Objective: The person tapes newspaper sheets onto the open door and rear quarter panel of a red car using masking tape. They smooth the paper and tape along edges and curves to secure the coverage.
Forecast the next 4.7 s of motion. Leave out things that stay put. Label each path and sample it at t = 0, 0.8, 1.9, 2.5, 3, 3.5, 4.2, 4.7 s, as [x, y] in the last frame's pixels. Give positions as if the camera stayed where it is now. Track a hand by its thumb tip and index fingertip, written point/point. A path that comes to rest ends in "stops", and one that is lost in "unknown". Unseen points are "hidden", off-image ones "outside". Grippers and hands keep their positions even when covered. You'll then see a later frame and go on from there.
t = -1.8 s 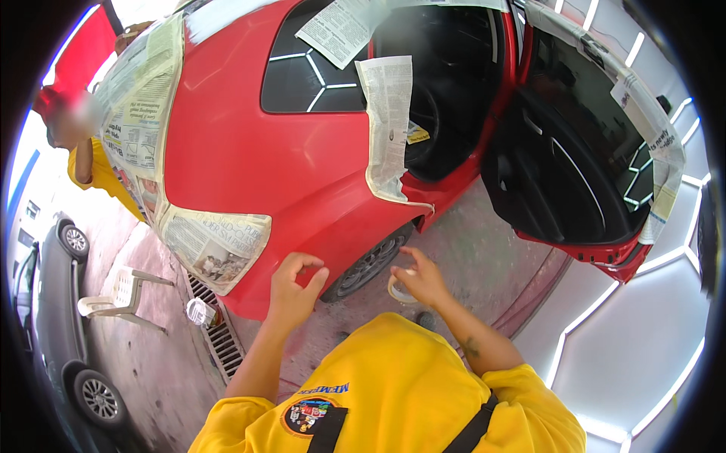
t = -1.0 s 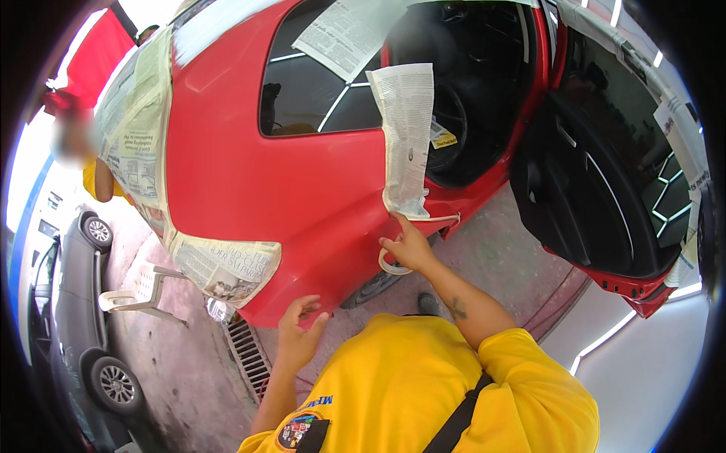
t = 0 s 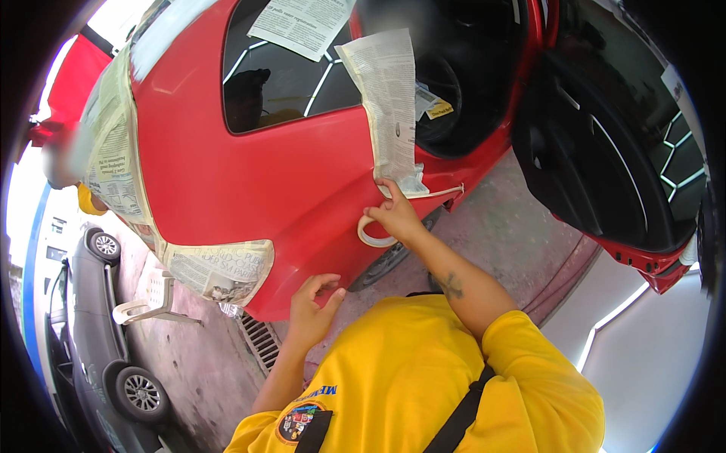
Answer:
masking tape roll: [377, 230] [385, 236] [388, 263] [410, 265] [404, 272] [391, 281] [387, 279] [390, 263]
left hand: [342, 293]/[336, 278] [356, 253]/[351, 243] [369, 259]/[379, 230] [387, 287]/[382, 276] [393, 291]/[385, 273] [371, 280]/[370, 272] [365, 274]/[364, 271] [377, 285]/[371, 254]
right hand: [365, 210]/[374, 184] [392, 259]/[402, 200] [399, 294]/[398, 275] [401, 299]/[407, 270] [392, 299]/[386, 267] [379, 305]/[382, 287] [371, 302]/[376, 285] [379, 291]/[377, 263]

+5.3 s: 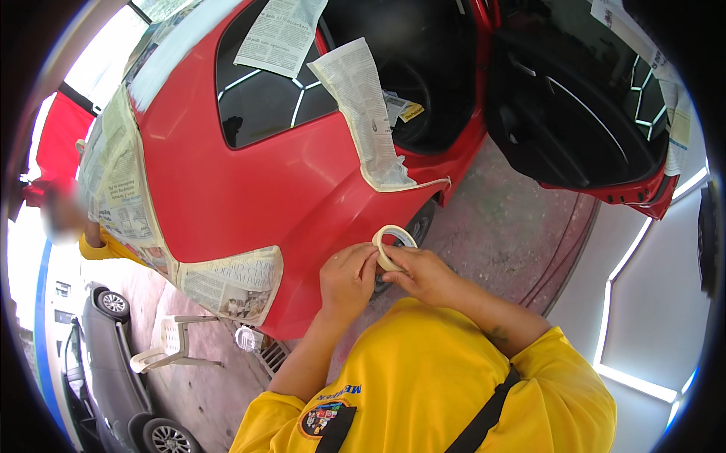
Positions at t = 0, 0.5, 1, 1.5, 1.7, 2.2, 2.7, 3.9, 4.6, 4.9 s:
masking tape roll: [395, 248] [407, 245] [437, 201] [424, 194] [399, 190] [388, 173] [391, 164] [387, 149] [400, 148] [425, 168]
narrow newspaper sheet: [364, 114] [364, 114] [364, 114] [359, 114] [343, 121] [345, 140] [346, 133] [341, 146] [333, 144] [360, 127]
short masking tape strip: hidden [391, 257] [407, 214] [400, 180] [398, 169] [393, 147] [391, 144] [364, 158] hidden hidden
left hand: [375, 259]/[371, 247] [380, 263]/[374, 260] [398, 221]/[392, 222] [386, 169]/[389, 159] [380, 158]/[379, 161] [398, 119]/[405, 112] [369, 173]/[375, 159] [364, 168]/[362, 153] [371, 186]/[368, 166] [354, 154]/[352, 145]
right hand: [386, 279]/[378, 256] [398, 253]/[393, 234] [414, 216]/[406, 212] [404, 194]/[415, 177] [383, 191]/[398, 172] [366, 172]/[393, 151] [372, 159]/[389, 150] [364, 162]/[362, 159] [362, 154]/[376, 144] [417, 165]/[421, 153]

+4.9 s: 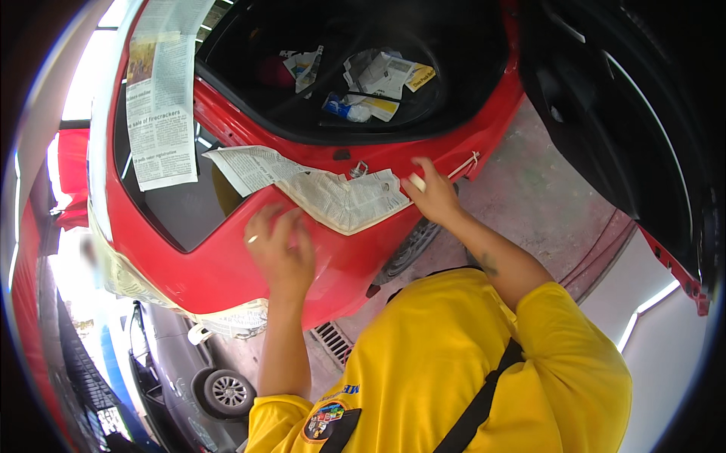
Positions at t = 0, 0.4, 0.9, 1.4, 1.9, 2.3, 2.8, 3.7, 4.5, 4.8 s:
masking tape roll: [417, 183] [397, 251] [365, 294] [353, 311] [345, 270] [377, 121] [355, 110] [311, 77] [297, 85] [293, 89]
narrow newspaper sheet: [312, 188] [312, 188] [312, 188] [312, 188] [312, 188] [312, 188] [312, 188] [290, 159] [294, 160] [298, 165]
short masking tape strip: hidden hidden hidden hidden hidden [309, 208] [289, 106] [247, 81] [222, 113] [223, 115]
left hand: [299, 224]/[295, 215] [328, 281]/[319, 269] [364, 312]/[350, 294] [339, 318]/[334, 311] [345, 297]/[340, 293] [324, 227]/[316, 236] [265, 230]/[254, 222] [267, 140]/[246, 121] [259, 144]/[230, 126] [258, 143]/[227, 126]
right hand: [405, 182]/[415, 160] [407, 277]/[398, 216] [372, 315]/[350, 276] [364, 332]/[325, 299] [358, 287]/[319, 255] [378, 112]/[373, 94] [316, 153]/[315, 114] [262, 104]/[265, 84] [235, 119]/[258, 83] [233, 111]/[252, 82]

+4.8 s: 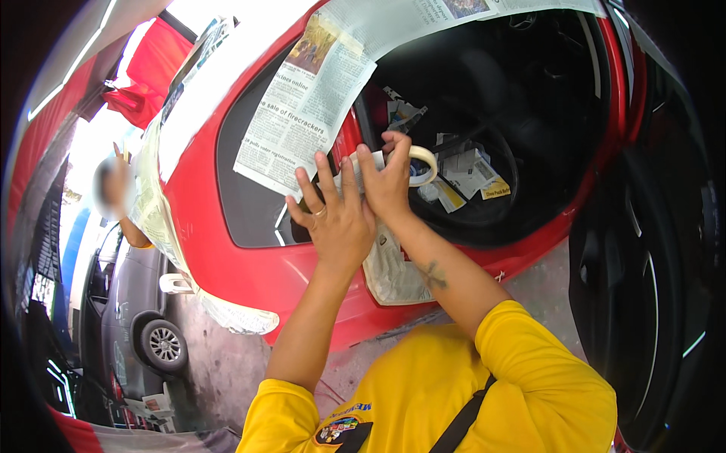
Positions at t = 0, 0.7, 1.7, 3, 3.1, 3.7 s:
masking tape roll: [416, 166] [384, 291] [382, 330] [421, 206] [422, 208] [403, 216]
left hand: [362, 194]/[346, 163] [361, 311]/[351, 288] [361, 326]/[360, 315] [340, 256]/[342, 251] stops
right hand: [357, 150]/[384, 134] [388, 323]/[415, 257] [389, 350]/[371, 311] [377, 239]/[375, 235] [378, 236]/[375, 234] [375, 237]/[369, 234]

